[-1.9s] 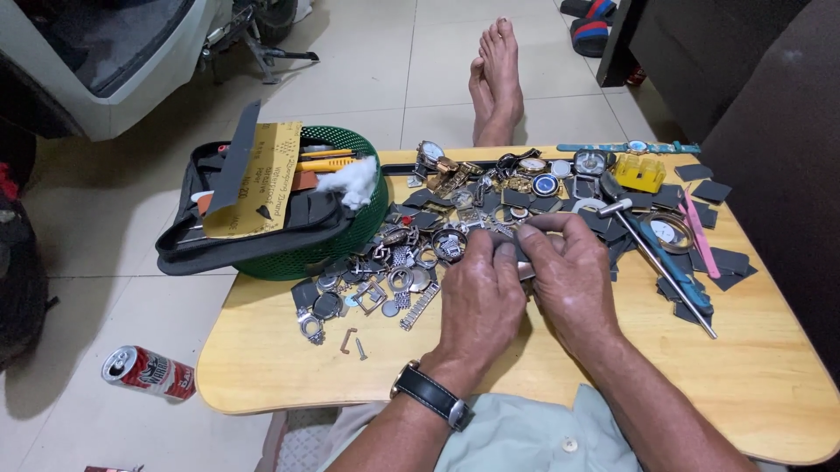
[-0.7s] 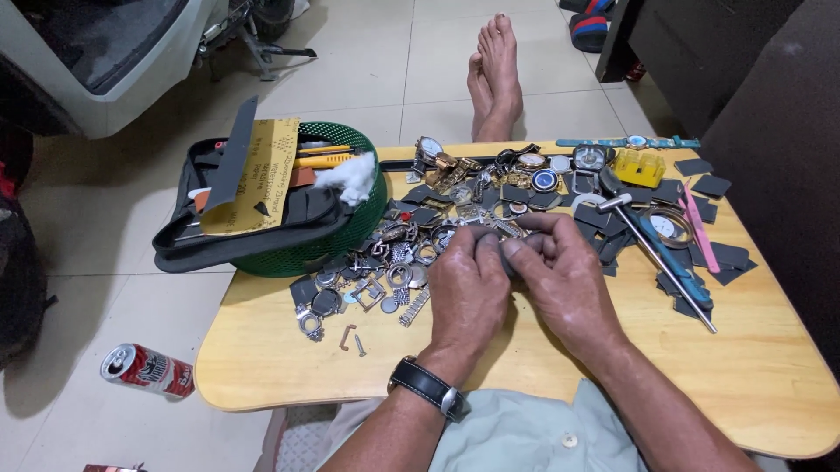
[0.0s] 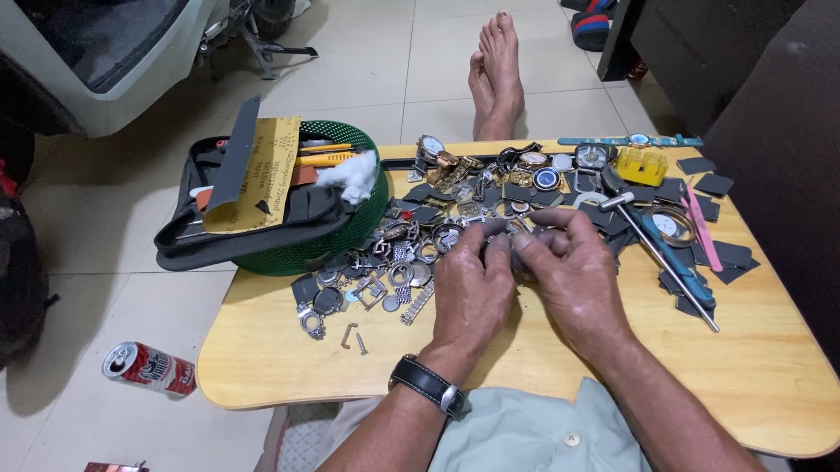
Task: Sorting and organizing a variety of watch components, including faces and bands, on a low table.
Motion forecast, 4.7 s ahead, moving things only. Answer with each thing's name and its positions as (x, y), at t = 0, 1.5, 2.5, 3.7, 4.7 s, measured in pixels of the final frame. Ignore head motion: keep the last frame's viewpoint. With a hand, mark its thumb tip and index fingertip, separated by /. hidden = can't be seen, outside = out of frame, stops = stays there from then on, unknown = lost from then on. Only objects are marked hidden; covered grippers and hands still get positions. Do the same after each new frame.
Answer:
small dark sandpaper piece: (518, 258) (521, 248) (521, 239) (522, 242) (524, 246)
rose-gold rectangular watch case: hidden (516, 256) (511, 236) hidden hidden
left hand: (496, 237)/(506, 228) (493, 239)/(504, 237) (501, 236)/(502, 237) (496, 237)/(505, 249) (498, 243)/(512, 259)

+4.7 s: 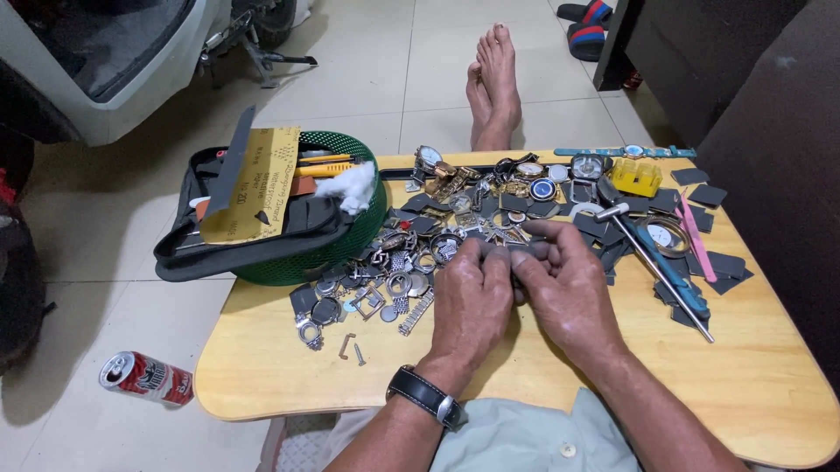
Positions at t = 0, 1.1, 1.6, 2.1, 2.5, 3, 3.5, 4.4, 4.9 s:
left hand: (494, 254)/(508, 270) (491, 253)/(503, 251) (491, 251)/(506, 254) (491, 246)/(503, 249) (493, 248)/(506, 251) (490, 245)/(501, 248) (496, 250)/(507, 255) (497, 252)/(508, 256) (489, 258)/(489, 245)

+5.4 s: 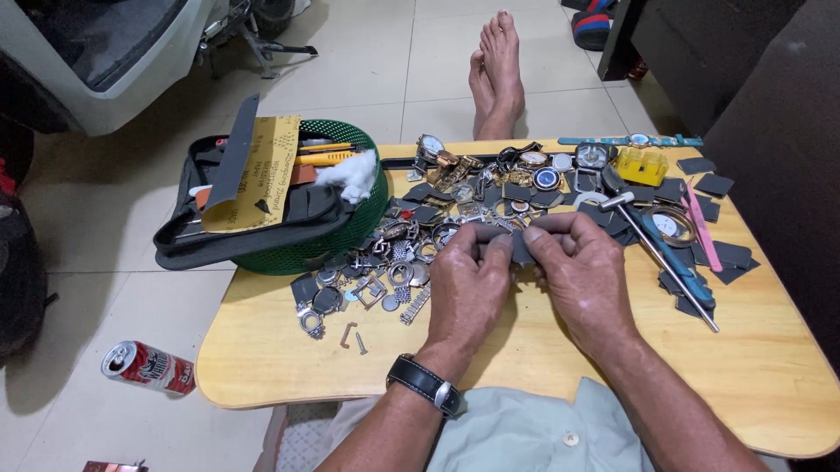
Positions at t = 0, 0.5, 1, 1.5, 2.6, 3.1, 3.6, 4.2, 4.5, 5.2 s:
rose-gold rectangular watch case: (509, 249) (512, 250) (514, 254) (507, 245) hidden (408, 253) stops
round silver watch case ring: (327, 300) (327, 300) (327, 300) (327, 300) (327, 300) hidden hidden hidden (332, 266) (505, 269)
left hand: (497, 244)/(507, 239) (504, 249)/(515, 236) (496, 246)/(515, 237) (494, 240)/(502, 231) (453, 223)/(462, 217) (360, 263)/(359, 255) (331, 312)/(322, 291) (336, 292)/(327, 277) (340, 275)/(330, 256) (495, 242)/(501, 249)

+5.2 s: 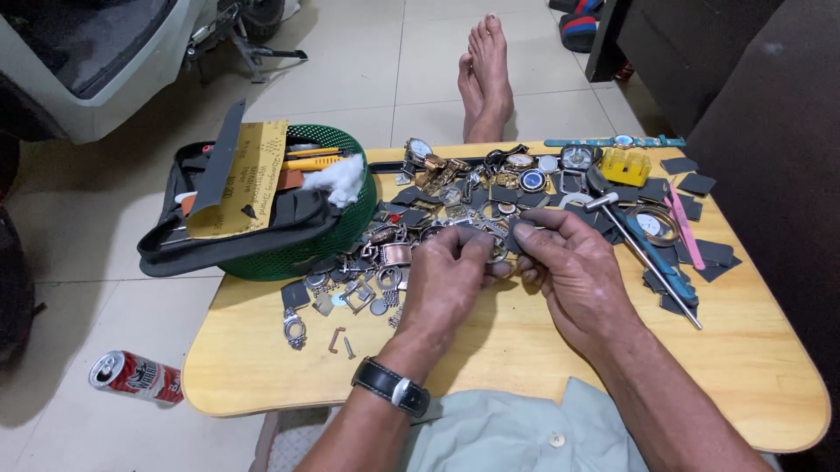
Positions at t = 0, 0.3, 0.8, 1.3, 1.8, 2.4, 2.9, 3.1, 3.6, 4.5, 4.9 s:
round silver watch case ring: (496, 266) (495, 254) (502, 245) (508, 268) (509, 267) (512, 267) (513, 264) (507, 262) (512, 261) (513, 266) (507, 268)
left hand: (486, 240)/(493, 247) (489, 239)/(482, 230) (493, 266)/(495, 237) (447, 250)/(449, 237) (482, 255)/(492, 256) (499, 264)/(508, 263) (497, 263)/(503, 269) (487, 258)/(496, 264) stops
right hand: (519, 229)/(524, 214) (499, 245)/(509, 220) (508, 239)/(517, 222) (506, 240)/(517, 221) (512, 236)/(512, 220) (519, 235)/(528, 216) (518, 234)/(528, 219) (512, 242)/(519, 222) (518, 232)/(525, 216) stops

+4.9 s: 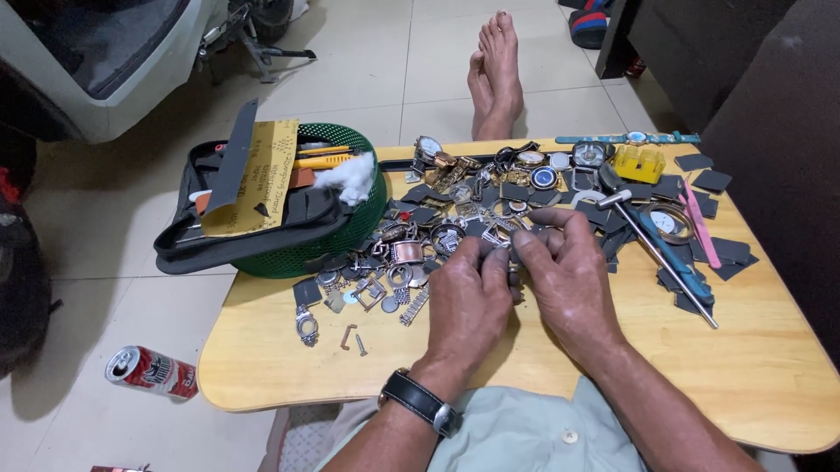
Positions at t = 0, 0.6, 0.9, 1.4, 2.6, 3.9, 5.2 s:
small dark sandpaper piece: (517, 249) (516, 251) (523, 236) (517, 250) (522, 245) (523, 237) (538, 231)
round silver watch case ring: (513, 266) (513, 265) (514, 259) (514, 267) (519, 263) (514, 246) (524, 245)
left hand: (497, 256)/(508, 262) (496, 257)/(506, 261) (498, 256)/(509, 260) (495, 260)/(504, 262) (499, 257)/(509, 261) (509, 255)/(519, 257) (517, 257)/(521, 254)
right hand: (522, 234)/(534, 215) (522, 240)/(534, 215) (528, 228)/(537, 212) (521, 241)/(531, 218) (525, 228)/(532, 214) (524, 228)/(529, 220) (546, 226)/(547, 207)

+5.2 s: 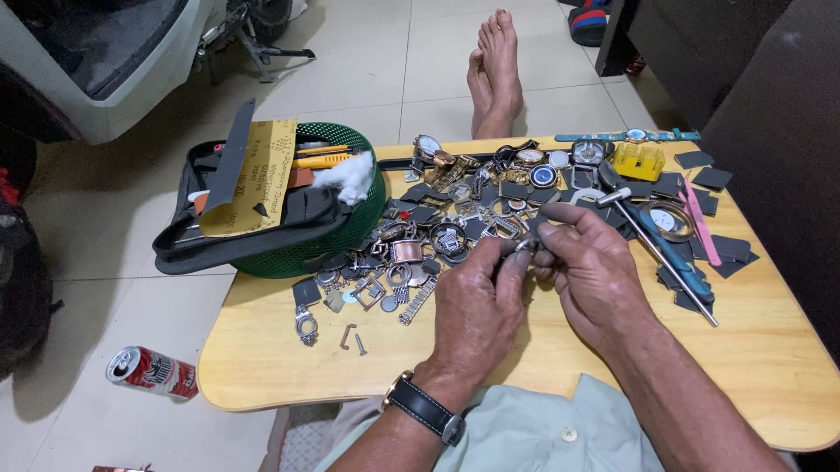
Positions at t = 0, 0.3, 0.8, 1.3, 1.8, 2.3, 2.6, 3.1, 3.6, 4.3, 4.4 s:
small dark sandpaper piece: (538, 231) (543, 229) (523, 244) (521, 243) (516, 248) (515, 252) (518, 247) (517, 243) (517, 253) (517, 243) (523, 239)
round silver watch case ring: (524, 245) (509, 244) (513, 248) (521, 262) (514, 264) (511, 263) (513, 262) (515, 261) (512, 266) (519, 267) (522, 264)
left hand: (517, 257)/(520, 254) (501, 248)/(511, 255) (507, 254)/(517, 261) (508, 256)/(521, 270) (496, 246)/(516, 265) (492, 241)/(510, 261) (496, 241)/(514, 262) (499, 244)/(514, 262) (489, 244)/(503, 256) (497, 249)/(510, 261) (500, 251)/(513, 259)
right hand: (546, 226)/(546, 207) (552, 220)/(549, 207) (528, 233)/(533, 215) (522, 231)/(529, 218) (517, 236)/(527, 220) (519, 241)/(528, 218) (525, 238)/(532, 219) (523, 234)/(532, 220) (516, 240)/(527, 220) (518, 238)/(525, 222) (528, 229)/(532, 218)

